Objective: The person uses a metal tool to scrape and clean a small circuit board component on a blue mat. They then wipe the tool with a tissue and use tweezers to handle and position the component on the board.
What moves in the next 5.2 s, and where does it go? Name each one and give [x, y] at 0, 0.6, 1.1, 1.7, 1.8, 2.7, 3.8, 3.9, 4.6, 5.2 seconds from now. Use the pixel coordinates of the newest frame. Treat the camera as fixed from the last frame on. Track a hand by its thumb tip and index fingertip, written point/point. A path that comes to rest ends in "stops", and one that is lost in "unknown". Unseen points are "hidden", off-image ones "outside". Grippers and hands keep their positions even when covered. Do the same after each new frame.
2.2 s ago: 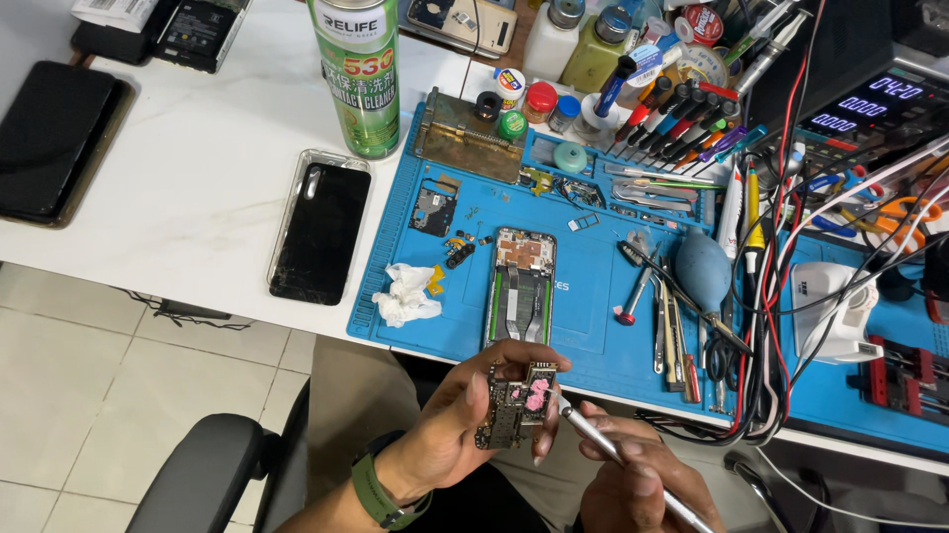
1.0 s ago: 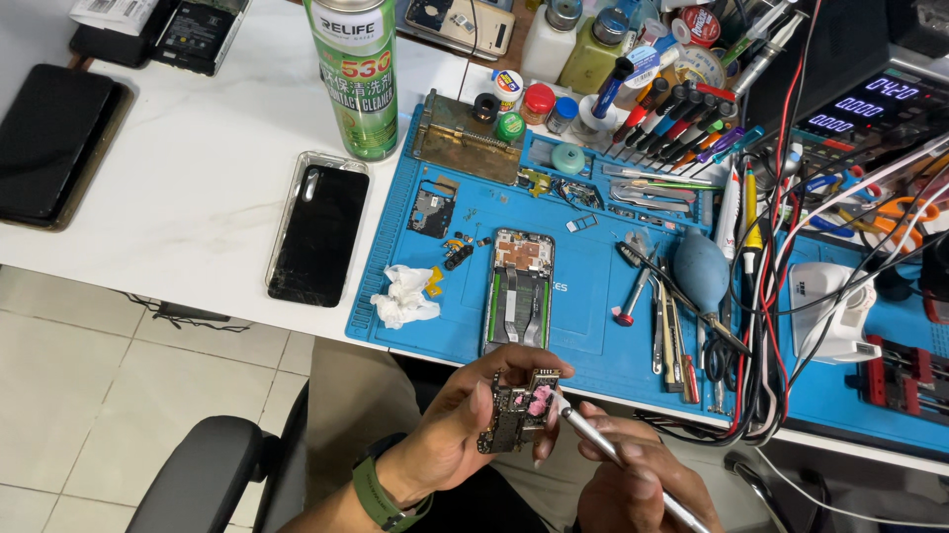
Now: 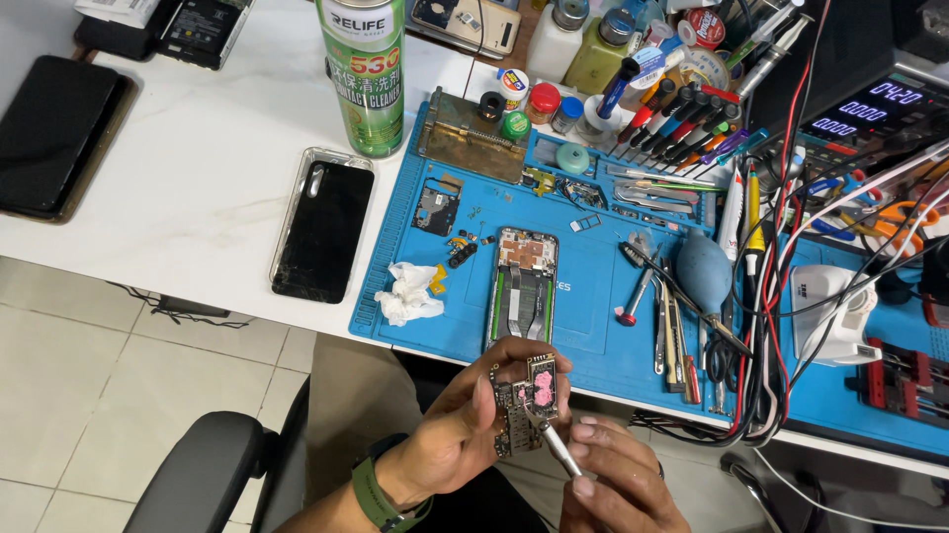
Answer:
small circuit board with pink paste: [520, 404] [523, 405] [523, 407] [526, 412] [526, 413] [527, 414] [531, 417] [531, 417] [530, 422] [525, 423]
silver metal scraper knife: [569, 462] [569, 462] [568, 462] [573, 464] [573, 465] [576, 464] [579, 468] [577, 466] [576, 467] [654, 485]
left hand: [484, 389]/[559, 366] [487, 390]/[562, 366] [487, 394]/[562, 367] [489, 395]/[561, 366] [489, 395]/[560, 366] [491, 396]/[566, 373] [496, 400]/[571, 378] stops
right hand: [570, 484]/[577, 484] [569, 486]/[576, 478] [571, 487]/[579, 480] [582, 485]/[585, 474] [580, 485]/[584, 472] [596, 492]/[595, 473] [593, 500]/[598, 484] [598, 499]/[593, 480] [597, 503]/[597, 483] [690, 529]/[683, 504]

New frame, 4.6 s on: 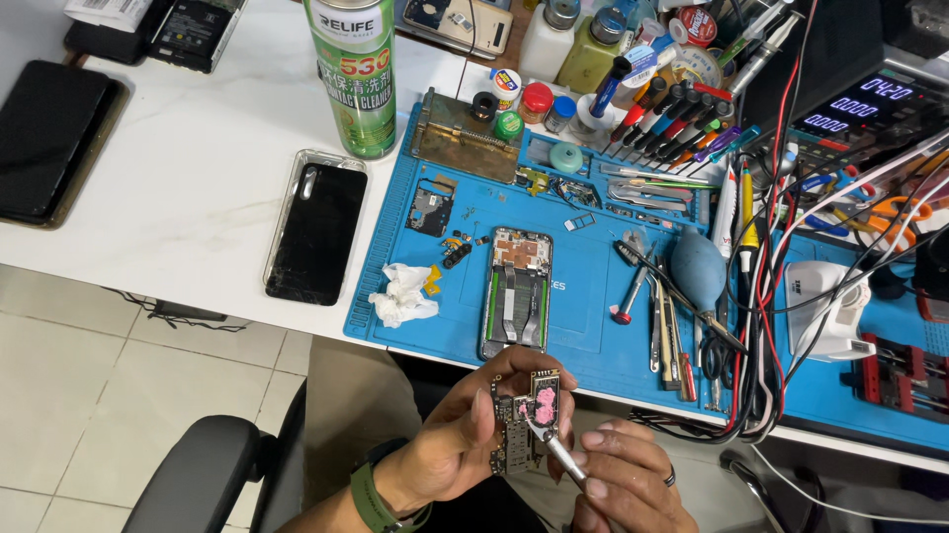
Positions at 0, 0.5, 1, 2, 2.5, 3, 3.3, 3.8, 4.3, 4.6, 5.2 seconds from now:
small circuit board with pink paste: [523, 422] [519, 423] [523, 419] [506, 373] [499, 323] [515, 316] stops
silver metal scraper knife: [571, 466] [649, 483] [589, 465] [685, 450] [734, 443] [657, 387] [554, 388] [470, 399] [534, 425] [559, 423] [550, 399]
crumpled white tissue: [402, 295] [402, 295] [402, 295] [402, 295] [402, 295] [402, 295] [419, 301] [399, 350] [387, 342] [420, 366] [473, 385]
left hand: [486, 403]/[562, 378] [480, 397]/[560, 383] [487, 400]/[562, 380] [480, 332]/[553, 350] [524, 295]/[470, 310] [517, 291]/[508, 267] [399, 307]/[416, 281] [402, 341]/[413, 323] [401, 347]/[405, 345] [408, 361]/[421, 368] [493, 379]/[491, 376]
right hand: [592, 502]/[592, 482] [685, 527]/[678, 502] [600, 492]/[612, 486] unknown

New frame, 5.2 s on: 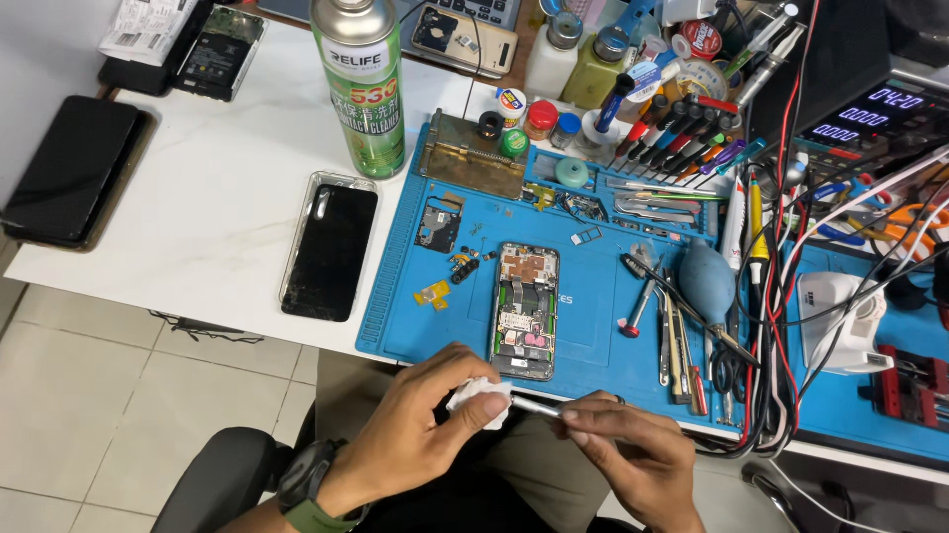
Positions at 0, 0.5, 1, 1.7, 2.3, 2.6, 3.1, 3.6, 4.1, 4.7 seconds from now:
silver metal scraper knife: [558, 413] [634, 395] [664, 362] [655, 341] stops
crumpled white tissue: [479, 401] [399, 306] [393, 270] [373, 265] stops
black curved tweezers: hidden hidden hidden hidden hidden hidden [650, 337] [647, 336] [615, 345] [571, 322]
small pink thermal paste piece: hidden hidden hidden [624, 323] [624, 323] [624, 323] [624, 323] [625, 324] [567, 339] [531, 336]
left hand: [500, 395]/[499, 391] [405, 306]/[408, 306] [367, 280]/[393, 253] [426, 322]/[431, 296] [480, 390]/[489, 373] [478, 383]/[490, 367] [468, 378]/[478, 360] [465, 378]/[475, 358] [476, 367]/[486, 350] [507, 361]/[513, 347]
right hand: [574, 434]/[570, 415] [624, 412]/[622, 392] [642, 362]/[640, 339] [665, 358]/[671, 345] [666, 314]/[675, 314] [675, 328]/[683, 328] [662, 352]/[658, 332] [663, 347]/[660, 335] [615, 350]/[608, 343] [572, 324]/[562, 322]

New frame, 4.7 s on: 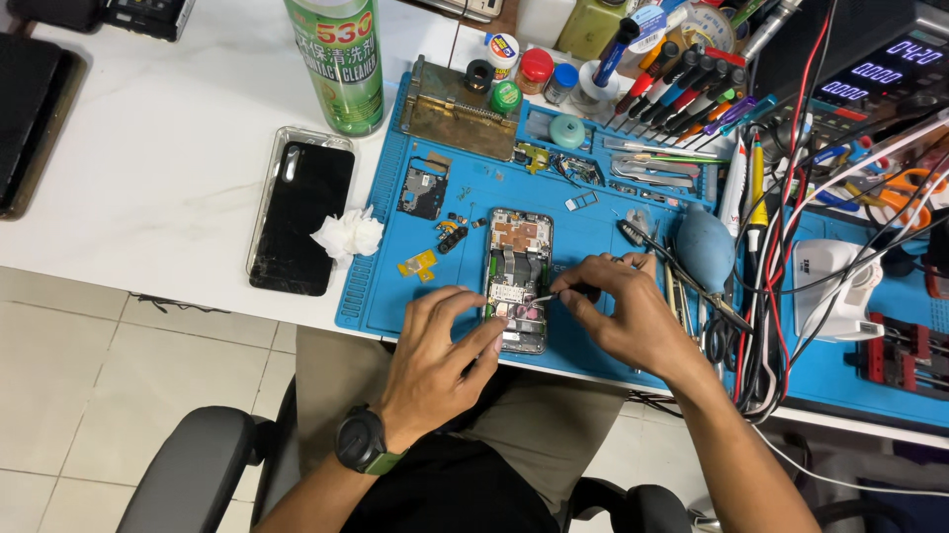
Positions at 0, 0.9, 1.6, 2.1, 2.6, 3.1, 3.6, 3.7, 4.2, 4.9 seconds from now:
black curved tweezers: [564, 293] [564, 290] [566, 291] [567, 290] [567, 291] [565, 304] [556, 342] stops
left hand: [496, 336]/[503, 322] [503, 338]/[509, 320] [505, 336]/[511, 318] [508, 339]/[521, 319] [508, 339]/[520, 316] [510, 337]/[509, 307] [508, 321]/[504, 259] stops
right hand: [564, 296]/[554, 294] [563, 294]/[552, 290] [565, 296]/[554, 292] [565, 294]/[553, 292] [567, 295]/[556, 291] [566, 307]/[557, 302] [564, 356]/[570, 338] stops

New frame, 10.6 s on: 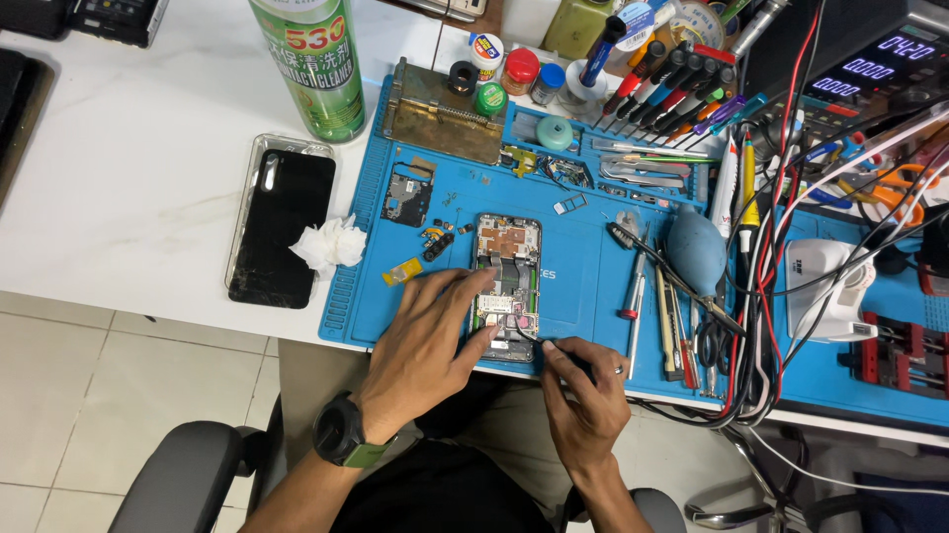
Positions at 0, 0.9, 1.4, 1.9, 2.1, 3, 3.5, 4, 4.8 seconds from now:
black curved tweezers: [556, 351] [571, 353] [573, 353] [676, 363] [721, 347] [603, 320] [603, 330] stops
small yellow-taped shield piece: [402, 272] [402, 272] [402, 272] [402, 272] [402, 272] [405, 277] [472, 360] [526, 391] [513, 442]
left hand: [494, 331]/[492, 275] [493, 331]/[491, 277] [493, 331]/[491, 275] [493, 331]/[491, 275] [491, 334]/[486, 272] [412, 296]/[396, 243] [469, 382]/[416, 299] [516, 407]/[498, 344] [506, 433]/[513, 366]
right hand: [547, 357]/[549, 349] [558, 358]/[559, 354] [557, 357]/[559, 352] [660, 367]/[678, 356] [711, 363]/[736, 349] [596, 326]/[609, 306] [548, 411]/[557, 383] [517, 422]/[538, 387] [511, 479]/[524, 419]

